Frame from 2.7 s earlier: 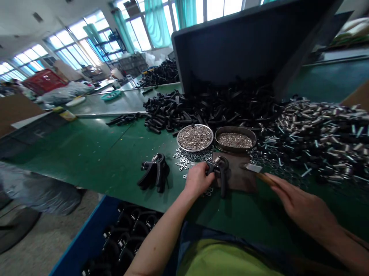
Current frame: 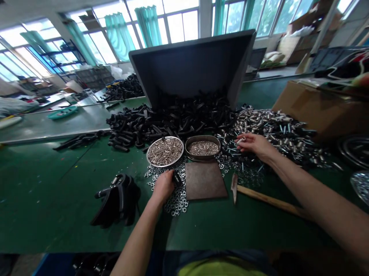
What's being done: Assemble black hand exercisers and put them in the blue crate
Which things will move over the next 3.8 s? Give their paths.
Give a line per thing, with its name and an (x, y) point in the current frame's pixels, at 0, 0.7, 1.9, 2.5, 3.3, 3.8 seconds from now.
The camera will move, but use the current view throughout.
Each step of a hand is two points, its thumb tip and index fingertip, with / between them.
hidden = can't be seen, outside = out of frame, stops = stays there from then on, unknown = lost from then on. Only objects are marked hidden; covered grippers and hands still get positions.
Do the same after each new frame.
black hand exerciser with adjustment-slot handle: (176, 179) (190, 194) (205, 204) (201, 198) (207, 200) (205, 192)
metal spring with adjustment screw: (240, 141) (212, 190) (209, 188) (209, 187) (209, 182) (210, 185)
left hand: (170, 181)/(175, 179) (207, 194)/(204, 190) (219, 197)/(212, 196) (214, 200)/(211, 196) (209, 185)/(215, 197) (212, 187)/(211, 194)
right hand: (237, 143)/(234, 139) (210, 192)/(209, 188) (211, 189)/(204, 188) (229, 162)/(229, 165) (209, 186)/(208, 188) (209, 182)/(206, 182)

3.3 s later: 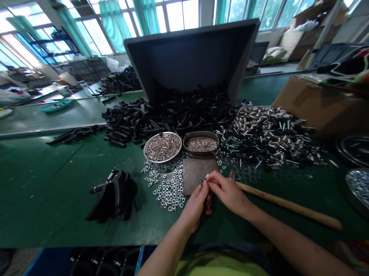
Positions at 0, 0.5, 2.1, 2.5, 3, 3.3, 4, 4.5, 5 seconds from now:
black hand exerciser with adjustment-slot handle: (205, 195) (202, 188) (189, 186) (188, 177) (196, 184) (196, 182) (196, 184) stops
metal spring with adjustment screw: (206, 178) (208, 181) (181, 173) (186, 163) (199, 173) (199, 172) hidden hidden (200, 173)
left hand: (206, 181)/(213, 192) (209, 183)/(209, 190) (186, 177)/(188, 180) (198, 177)/(182, 172) (203, 193)/(195, 177) (203, 193)/(196, 178) (203, 193)/(196, 179) (202, 192)/(195, 176) (203, 194)/(197, 173)
right hand: (207, 182)/(206, 184) (207, 178)/(203, 178) (196, 182)/(192, 176) (193, 169)/(195, 174) (170, 148)/(169, 151) (177, 150)/(176, 152) (196, 172)/(191, 171) (193, 175)/(191, 171) (195, 146)/(196, 147)

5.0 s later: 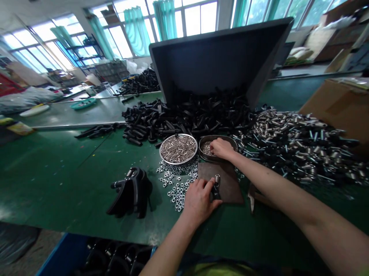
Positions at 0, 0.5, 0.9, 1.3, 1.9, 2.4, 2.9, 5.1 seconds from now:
wooden-handled hammer: (265, 200) (265, 200) (265, 200) (277, 206) (295, 214) (261, 200) (268, 195) (314, 220)
black hand exerciser with adjustment-slot handle: (215, 192) (205, 185) (209, 199) (216, 185) (217, 192) (216, 192) (218, 191) (241, 218)
metal spring with adjustment screw: (217, 179) (216, 178) (211, 179) (218, 176) (223, 182) (224, 183) (226, 183) (237, 186)
left hand: (220, 203)/(214, 179) (211, 183)/(207, 177) (200, 180)/(209, 184) (221, 192)/(217, 179) (224, 205)/(215, 186) stops
right hand: (211, 151)/(212, 151) (218, 156)/(217, 155) (217, 187)/(219, 188) (221, 183)/(218, 181) (270, 207)/(273, 202) (249, 190)/(237, 183) (257, 192)/(248, 183) (248, 200)/(240, 203)

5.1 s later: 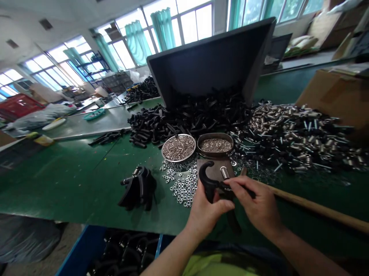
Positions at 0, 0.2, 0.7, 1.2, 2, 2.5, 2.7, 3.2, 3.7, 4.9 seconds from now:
wooden-handled hammer: (291, 199) (291, 199) (291, 199) (291, 199) (291, 199) (291, 199) (291, 199) (291, 199) (280, 193) (285, 203)
black hand exerciser with adjustment-slot handle: (229, 201) (230, 203) (219, 195) (217, 198) (213, 190) (213, 190) (213, 190) (213, 191) (214, 191) (208, 183)
metal spring with adjustment screw: (224, 173) (224, 176) (214, 178) (218, 183) (209, 175) (209, 175) (209, 175) (210, 174) (210, 174) (216, 174)
black hooked exerciser handle: hidden (210, 186) (204, 185) (205, 192) (199, 187) (199, 187) (199, 187) (203, 177) (205, 175) (212, 191)
right hand: (231, 183)/(226, 187) (227, 183)/(224, 188) (216, 180)/(214, 188) (210, 185)/(211, 188) (185, 150)/(185, 152) (195, 149)/(191, 148) (207, 160)/(208, 163) (208, 169)/(209, 172) (260, 189)/(268, 189) (265, 195)/(260, 183)

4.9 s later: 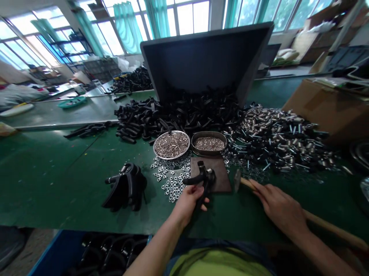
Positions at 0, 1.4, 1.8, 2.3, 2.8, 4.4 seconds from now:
wooden-handled hammer: (277, 201) (238, 184) (238, 184) (238, 184) (238, 184) (236, 187)
black hand exerciser with adjustment-slot handle: (202, 181) (206, 180) (206, 180) (206, 180) (209, 179) (209, 182)
black hooked exerciser handle: (206, 189) (213, 185) (213, 185) (213, 185) (213, 185) (215, 190)
left hand: (204, 188)/(205, 179) (203, 145)/(203, 145) (198, 154)/(199, 153) (200, 169)/(197, 170) (209, 177)/(208, 177) (202, 188)/(199, 185)
right hand: (256, 192)/(251, 181) (221, 142)/(218, 141) (215, 166)/(214, 167) (214, 167)/(212, 167) (233, 173)/(231, 170) (235, 187)/(225, 176)

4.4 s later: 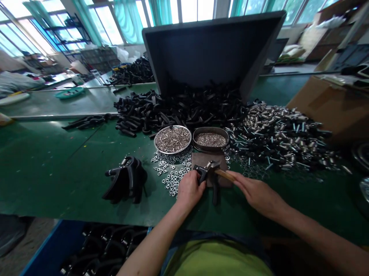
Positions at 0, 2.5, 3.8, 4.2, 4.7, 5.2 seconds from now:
wooden-handled hammer: (238, 182) hidden hidden hidden hidden (263, 190)
stack of black hand exercisers: (126, 182) (122, 187) outside outside outside hidden
left hand: (203, 182)/(200, 179) (141, 206)/(141, 188) outside outside outside (79, 215)/(81, 211)
right hand: (237, 182)/(226, 171) (111, 212)/(124, 167) (124, 228)/(114, 206) (124, 228)/(112, 208) (122, 229)/(109, 210) (144, 234)/(136, 222)

